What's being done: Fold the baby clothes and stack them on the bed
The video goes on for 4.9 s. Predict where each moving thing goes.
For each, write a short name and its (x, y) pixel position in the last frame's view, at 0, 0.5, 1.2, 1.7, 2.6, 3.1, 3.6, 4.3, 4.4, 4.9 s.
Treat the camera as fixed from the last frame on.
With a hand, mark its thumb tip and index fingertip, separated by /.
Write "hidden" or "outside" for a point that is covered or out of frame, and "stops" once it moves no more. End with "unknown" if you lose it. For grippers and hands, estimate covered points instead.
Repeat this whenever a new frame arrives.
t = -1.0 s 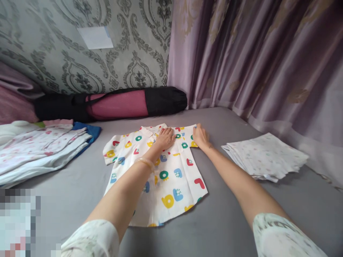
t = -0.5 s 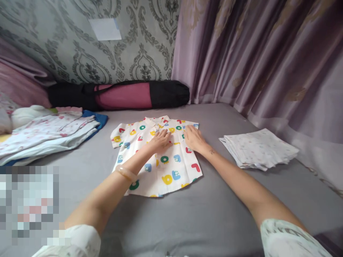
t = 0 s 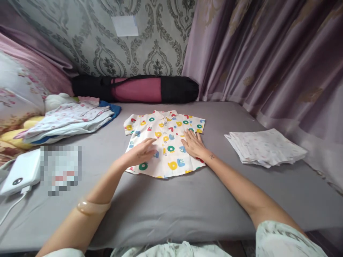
left hand: (156, 151)/(158, 142) (133, 152)/(127, 155) (132, 149)/(130, 156) (130, 155)/(125, 160) (149, 132)/(151, 133) (156, 133)/(152, 128) (156, 134)/(152, 128) (145, 130)/(142, 126) (136, 128)/(135, 125) (128, 120)/(125, 121)
right hand: (182, 141)/(184, 132) (181, 146)/(179, 139) (197, 146)/(200, 146) (198, 154)/(194, 148) (166, 132)/(166, 133) (163, 118)/(171, 113) (151, 121)/(152, 115) (145, 120)/(149, 116) (144, 121)/(148, 117) (147, 118)/(149, 114)

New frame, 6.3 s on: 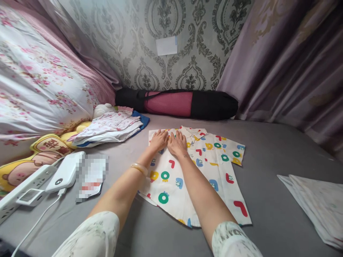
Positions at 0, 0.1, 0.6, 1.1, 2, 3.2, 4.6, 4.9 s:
white baby shirt with colorful letters: (193, 170) (193, 170) (193, 170) (192, 169) (189, 168) (189, 171) (187, 170) (185, 170)
left hand: (167, 137)/(168, 132) (168, 137)/(168, 133) (163, 138)/(162, 133) (166, 153)/(166, 144) (172, 168)/(170, 156) (194, 215)/(190, 179) (233, 161)/(233, 163) (246, 162)/(239, 158)
right hand: (170, 138)/(172, 133) (170, 139)/(172, 133) (170, 139)/(172, 133) (170, 138)/(172, 132) (210, 155)/(216, 147) (193, 199)/(189, 178) (242, 193)/(242, 198) (241, 199)/(243, 204)

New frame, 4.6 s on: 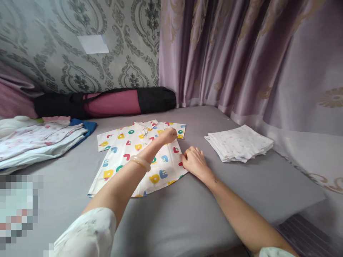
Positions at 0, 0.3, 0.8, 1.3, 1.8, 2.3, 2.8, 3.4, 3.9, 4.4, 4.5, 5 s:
left hand: (175, 136)/(177, 138) (185, 134)/(182, 133) (181, 131)/(181, 131) (166, 122)/(165, 122) unknown
right hand: (182, 155)/(184, 158) (182, 158)/(185, 162) (181, 162)/(182, 165) (175, 161)/(175, 164) (168, 169)/(166, 168) (164, 173)/(160, 173) (166, 148)/(161, 143) (149, 131)/(151, 126) (146, 131)/(147, 125) (143, 129)/(145, 125) (146, 127)/(149, 122) (149, 126)/(153, 122)

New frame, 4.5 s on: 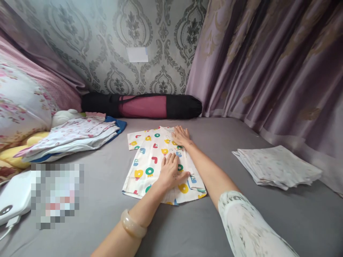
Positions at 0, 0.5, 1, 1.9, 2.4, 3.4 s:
left hand: (189, 173)/(180, 157) (189, 173)/(180, 158) (190, 173)/(179, 157) (186, 173)/(181, 158) (176, 168)/(176, 160) (151, 156)/(150, 152)
right hand: (172, 133)/(174, 128) (175, 132)/(177, 128) (166, 135)/(165, 130) (180, 145)/(181, 138) (181, 159)/(182, 149) (162, 156)/(163, 146)

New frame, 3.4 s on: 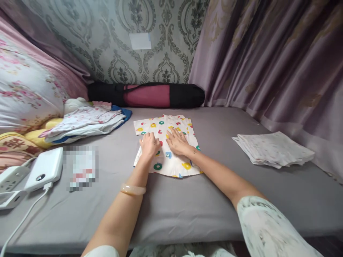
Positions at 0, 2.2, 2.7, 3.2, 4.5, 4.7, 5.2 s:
white baby shirt with colorful letters: (167, 144) (169, 145) (173, 145) (177, 145) stops
left hand: (157, 139)/(156, 136) (146, 145)/(145, 144) (157, 146)/(156, 144) (166, 140)/(161, 143) (172, 147)/(166, 137) (171, 152)/(164, 136) (174, 152)/(168, 135)

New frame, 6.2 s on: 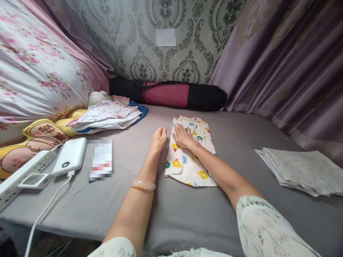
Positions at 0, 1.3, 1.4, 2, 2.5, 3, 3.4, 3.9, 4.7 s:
white baby shirt with colorful letters: (190, 148) (192, 149) (191, 148) (192, 150) (191, 150) (192, 148) (194, 149) stops
left hand: (165, 128)/(168, 132) (169, 133)/(170, 133) (175, 136)/(176, 135) (189, 151)/(186, 142) unknown
right hand: (173, 134)/(174, 127) (173, 152)/(171, 142) (183, 140)/(183, 132) (187, 130)/(187, 125) (187, 128)/(188, 123) (195, 146)/(194, 137) (206, 174)/(202, 159) (222, 187)/(212, 186) (221, 172)/(212, 169)

